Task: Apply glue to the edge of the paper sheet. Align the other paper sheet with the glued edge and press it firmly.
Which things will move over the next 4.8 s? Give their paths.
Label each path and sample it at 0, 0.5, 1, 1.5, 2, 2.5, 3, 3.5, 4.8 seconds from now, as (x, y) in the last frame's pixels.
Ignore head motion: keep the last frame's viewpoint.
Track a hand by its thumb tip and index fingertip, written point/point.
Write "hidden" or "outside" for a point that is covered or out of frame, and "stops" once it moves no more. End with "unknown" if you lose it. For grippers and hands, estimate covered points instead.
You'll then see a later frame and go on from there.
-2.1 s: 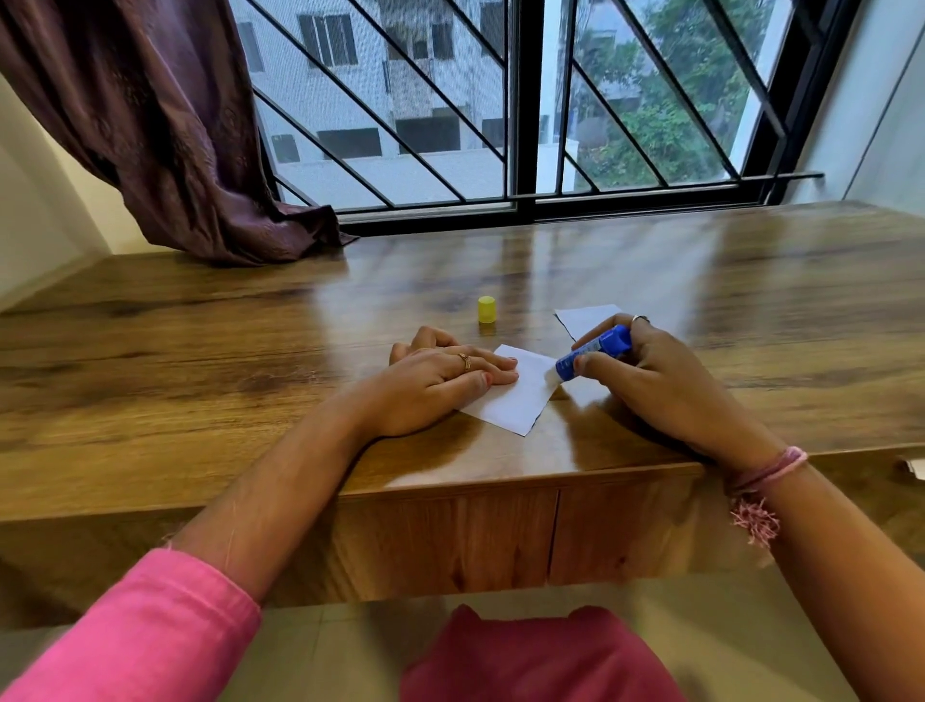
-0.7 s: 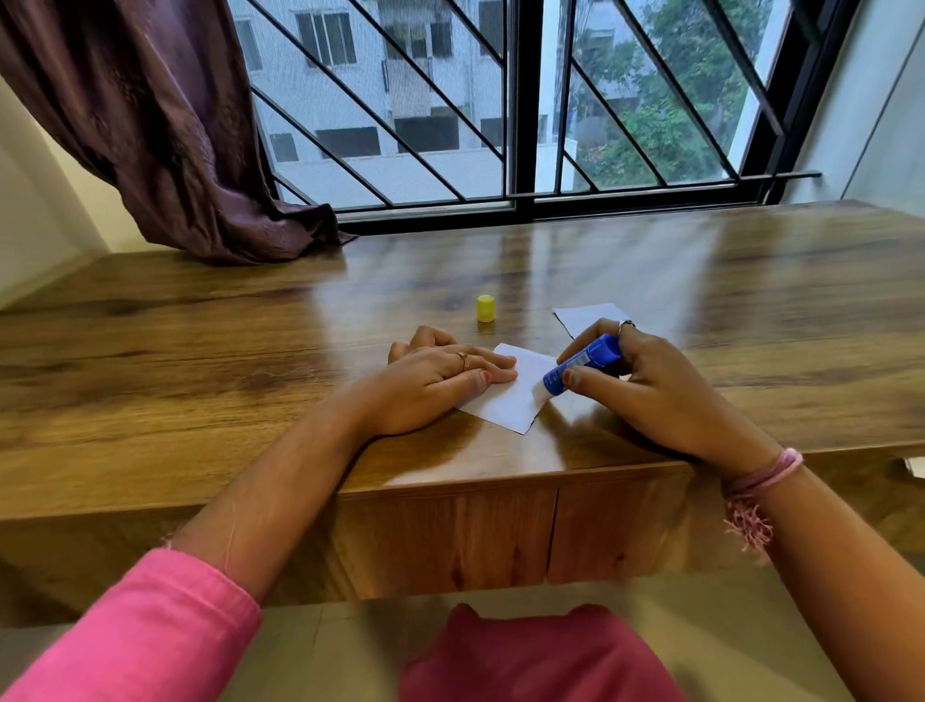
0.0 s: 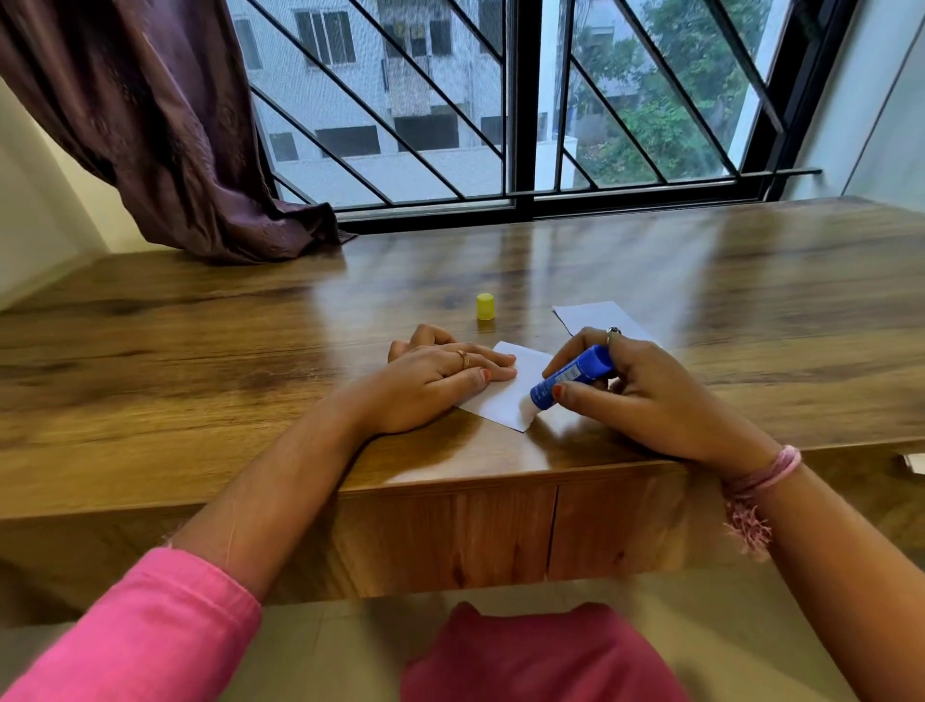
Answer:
blue glue stick: (568, 379) (569, 377) (573, 371) (573, 367) (575, 364) (598, 331) (574, 329) (564, 323) (508, 280)
left hand: (485, 367)/(518, 368) (485, 369)/(517, 369) (485, 368)/(518, 369) (485, 368)/(518, 370) (485, 368)/(518, 369) (487, 369)/(518, 370) (487, 370)/(522, 373) (473, 349)/(502, 348) (449, 340)/(455, 336)
right hand: (556, 388)/(549, 378) (554, 389)/(548, 377) (556, 381)/(555, 371) (552, 371)/(557, 374) (558, 368)/(568, 373) (587, 331)/(584, 333) (569, 354)/(582, 332) (567, 354)/(565, 329) (510, 299)/(509, 275)

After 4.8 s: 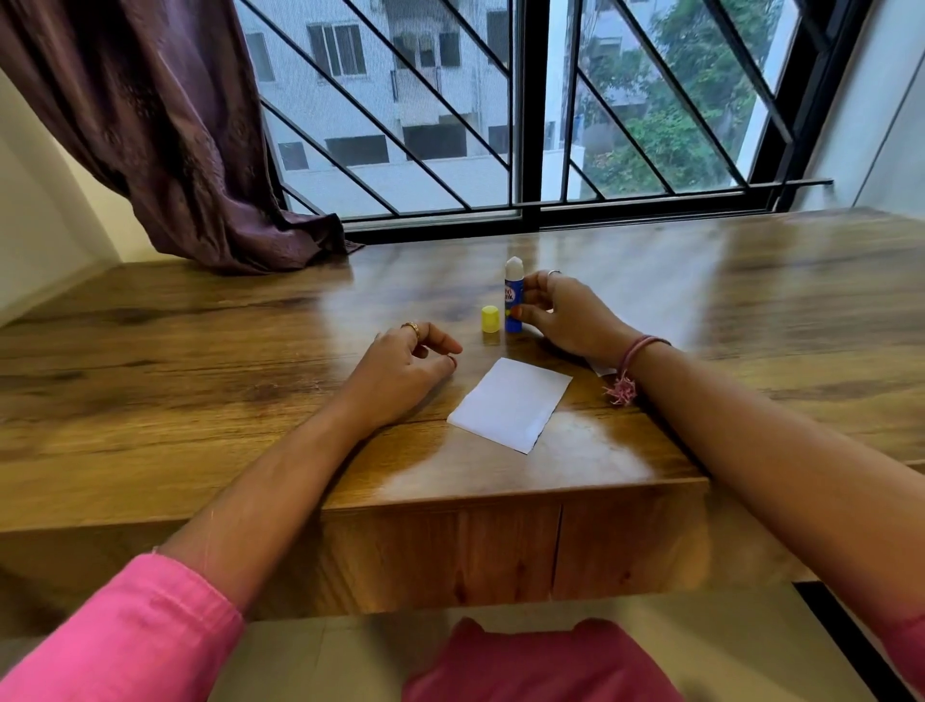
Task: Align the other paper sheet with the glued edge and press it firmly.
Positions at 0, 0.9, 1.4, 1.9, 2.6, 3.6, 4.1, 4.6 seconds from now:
white paper sheet: (510, 404) (521, 402) (548, 403) (549, 402) (558, 403) (560, 419) stops
white paper sheet: hidden (609, 340) (610, 335) (605, 333) (634, 334) (636, 349) (559, 370) (552, 386)
left hand: (453, 354)/(460, 350) (485, 402)/(521, 400) (536, 403)/(568, 401) (502, 407)/(530, 402) (511, 421)/(546, 410) (454, 372)/(482, 358) (452, 391)/(471, 386) (460, 395)/(482, 381)
right hand: (516, 313)/(515, 287) (593, 362)/(652, 341) (598, 367)/(642, 342) (601, 369)/(614, 326) (624, 362)/(617, 320) (628, 334)/(617, 321) (556, 354)/(549, 344) (548, 368)/(545, 360)

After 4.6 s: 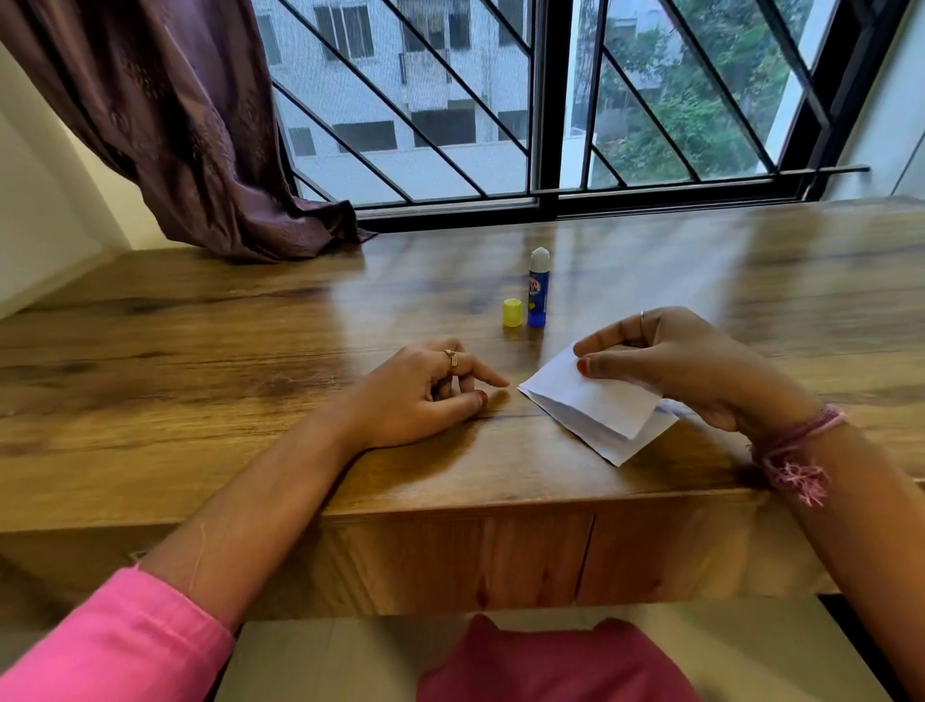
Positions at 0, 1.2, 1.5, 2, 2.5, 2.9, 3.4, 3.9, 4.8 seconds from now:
left hand: (484, 393)/(506, 379) (501, 409)/(529, 380) (500, 406)/(528, 381) (512, 400)/(530, 383) (517, 391)/(526, 387) (521, 394)/(530, 390) (522, 393)/(527, 388) stops
right hand: (578, 366)/(574, 358) (571, 371)/(571, 362) (573, 372)/(569, 362) (570, 372)/(565, 359) (577, 374)/(575, 354) (587, 387)/(588, 376) (595, 404)/(592, 385) (592, 414)/(593, 389) (593, 420)/(591, 389)

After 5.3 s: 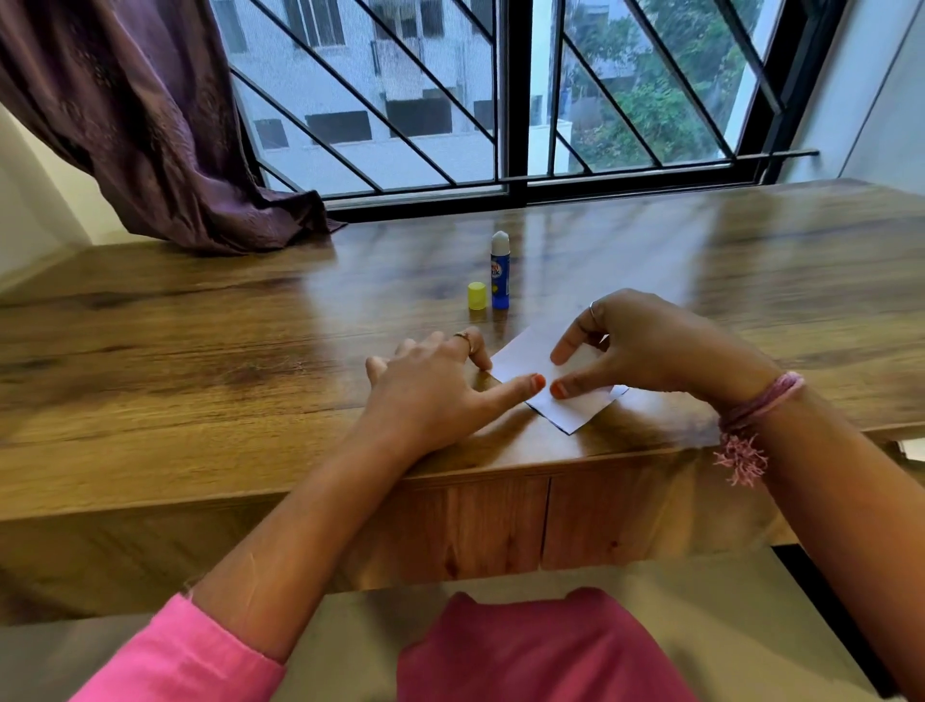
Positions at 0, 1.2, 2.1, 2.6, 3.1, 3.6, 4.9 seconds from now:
left hand: (542, 380)/(489, 372) (559, 416)/(487, 363) (556, 415)/(489, 366) (527, 389)/(503, 344) (537, 356)/(541, 328) (559, 451)/(578, 408) (552, 401)/(540, 399)
right hand: (548, 391)/(547, 364) (626, 399)/(587, 387) (648, 375)/(596, 380) (636, 390)/(574, 411) (610, 381)/(553, 392) (612, 398)/(554, 402) (633, 345)/(587, 349)

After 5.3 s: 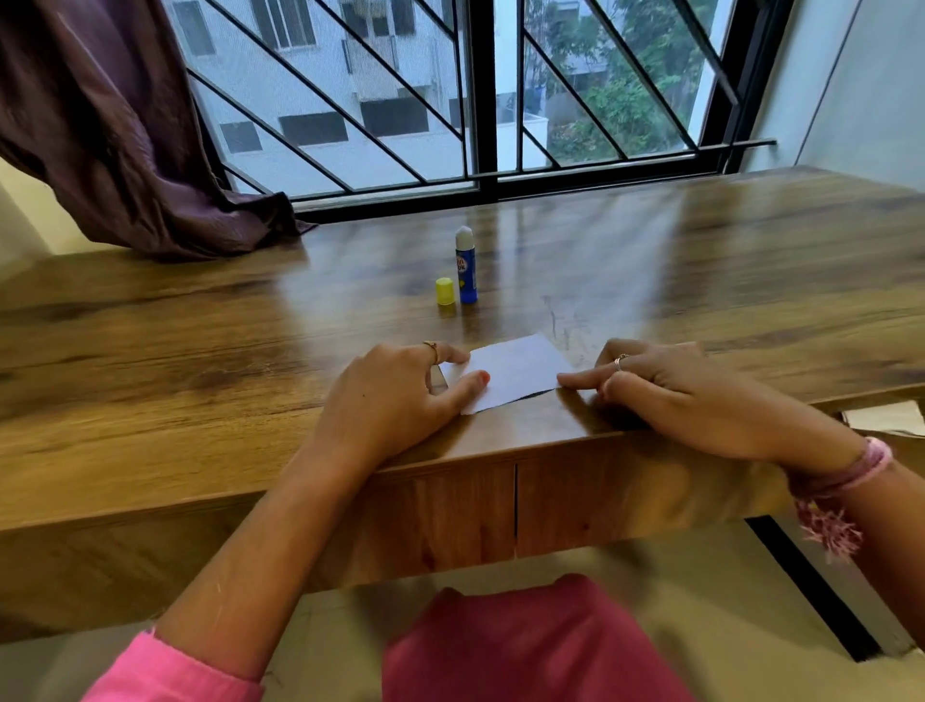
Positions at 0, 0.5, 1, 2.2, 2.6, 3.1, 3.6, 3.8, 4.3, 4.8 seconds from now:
white paper sheet: (506, 372) (500, 372) (517, 378) (518, 368) (535, 357) stops
left hand: (482, 367)/(471, 348) (469, 359)/(480, 340) (528, 403)/(528, 375) (562, 428)/(556, 397) (526, 390)/(511, 385) (503, 368)/(510, 346) (504, 367)/(506, 353) (501, 356)/(495, 358) (515, 368)/(498, 353) (520, 369)/(495, 345)
right hand: (598, 366)/(547, 382) (584, 373)/(547, 379) (582, 364)/(525, 379) (612, 337)/(557, 348) (619, 348)/(572, 377) (551, 358)/(496, 331) (578, 335)/(535, 312) (579, 326)/(536, 316) (576, 359)/(523, 366) (559, 301)/(519, 299)

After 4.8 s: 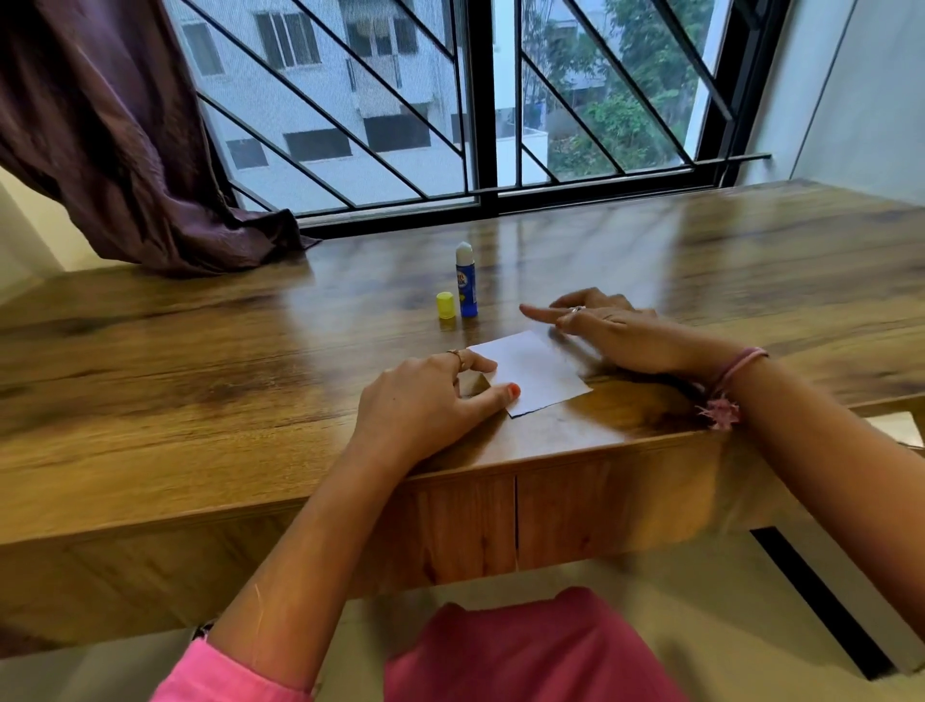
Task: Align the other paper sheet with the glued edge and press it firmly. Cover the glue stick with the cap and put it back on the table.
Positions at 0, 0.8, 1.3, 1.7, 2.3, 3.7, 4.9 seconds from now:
blue glue stick: (465, 281) (465, 281) (465, 281) (465, 281) (469, 275) (506, 317) (509, 324)
white paper sheet: (529, 372) (535, 348) (552, 316) stops
left hand: (519, 381)/(495, 358) (411, 337)/(427, 324) (438, 338)/(435, 328) (472, 277)/(422, 248) (484, 282)/(455, 261) (511, 327)/(520, 325) (518, 333)/(519, 320)
right hand: (557, 315)/(518, 313) (547, 376)/(522, 346) (568, 346)/(548, 305) (580, 333)/(569, 281) (574, 344)/(558, 289) (489, 370)/(491, 372) (489, 377)/(498, 362)

